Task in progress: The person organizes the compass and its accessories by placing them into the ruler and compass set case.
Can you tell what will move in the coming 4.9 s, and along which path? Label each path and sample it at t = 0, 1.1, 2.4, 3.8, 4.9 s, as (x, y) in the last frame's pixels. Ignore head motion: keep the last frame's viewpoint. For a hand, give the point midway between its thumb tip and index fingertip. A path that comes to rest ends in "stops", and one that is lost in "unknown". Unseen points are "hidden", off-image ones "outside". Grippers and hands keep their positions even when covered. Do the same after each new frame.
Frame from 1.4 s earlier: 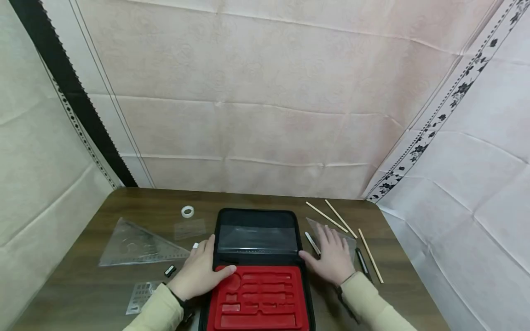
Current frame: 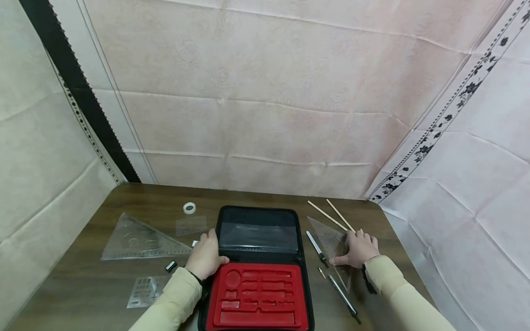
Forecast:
clear 45-degree set square: (335, 246) (339, 249) (308, 198) (278, 199) (263, 215)
left hand: (219, 245) (221, 260) (217, 258) stops
right hand: (337, 248) (340, 244) (320, 186) (291, 189) (272, 196)

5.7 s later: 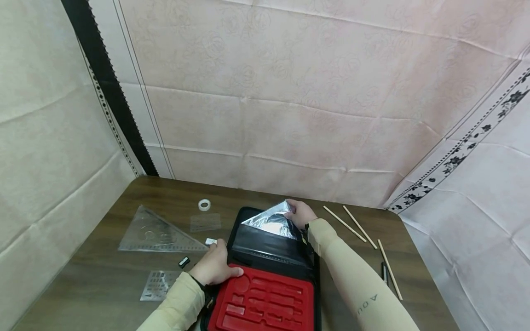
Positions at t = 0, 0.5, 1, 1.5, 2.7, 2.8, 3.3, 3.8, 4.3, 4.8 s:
clear 45-degree set square: (277, 221) (277, 221) (272, 227) (271, 229) (266, 241) (266, 241) (263, 242) (266, 241) (267, 241) (272, 241)
right hand: (284, 207) (284, 207) (280, 211) (280, 213) (273, 221) (272, 222) (266, 230) (275, 228) (275, 228) (289, 238)

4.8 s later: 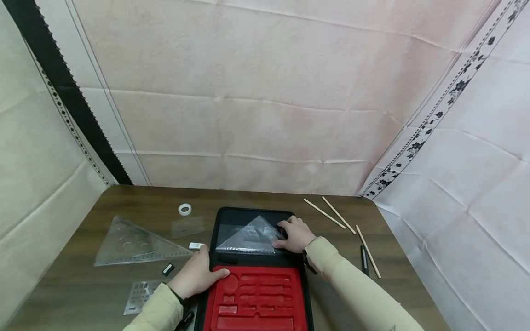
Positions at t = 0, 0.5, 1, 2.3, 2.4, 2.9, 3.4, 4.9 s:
long clear 30-60 set square: (133, 246) (133, 246) hidden hidden (138, 238) (164, 227) (204, 205) (208, 212)
left hand: (213, 259) (149, 237) unknown
right hand: (272, 234) (275, 236) (275, 236) (279, 230) (285, 225) (294, 222) stops

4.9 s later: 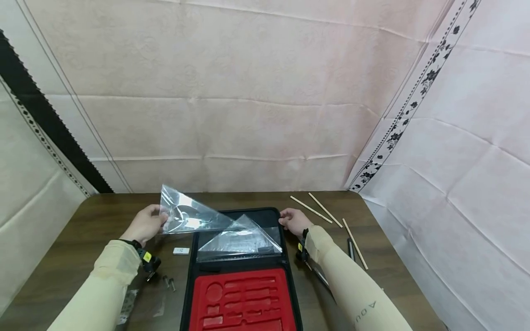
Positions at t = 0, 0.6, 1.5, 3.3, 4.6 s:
long clear 30-60 set square: (189, 215) (183, 212) (179, 212) (189, 213) (223, 221)
left hand: (164, 211) (157, 206) (153, 210) (168, 214) (199, 216)
right hand: (277, 219) (277, 220) (259, 237) (252, 236) (274, 222)

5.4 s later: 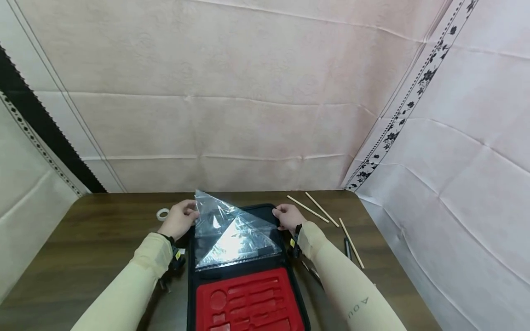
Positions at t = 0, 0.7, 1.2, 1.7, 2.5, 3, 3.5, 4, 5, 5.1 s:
long clear 30-60 set square: (220, 221) (219, 221) (220, 223) (221, 227) (220, 228) (218, 234) (215, 235) (215, 237) (213, 241) (212, 241)
left hand: (196, 209) (195, 211) (195, 214) (199, 214) (200, 201) (196, 208) (194, 210) (196, 212) (200, 219) (201, 220)

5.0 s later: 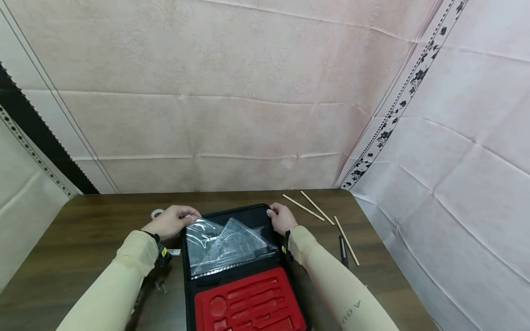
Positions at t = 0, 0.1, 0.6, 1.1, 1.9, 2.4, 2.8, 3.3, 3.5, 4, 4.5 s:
black compass set case with red tray: (237, 275) (237, 275) (238, 275) (232, 267) (231, 267) (231, 266) (232, 267) (232, 267) (232, 267) (232, 268) (234, 264)
left hand: (196, 220) (196, 220) (196, 220) (184, 203) (187, 206) (185, 207) (186, 209) (187, 212) (187, 210) (188, 209) (182, 205)

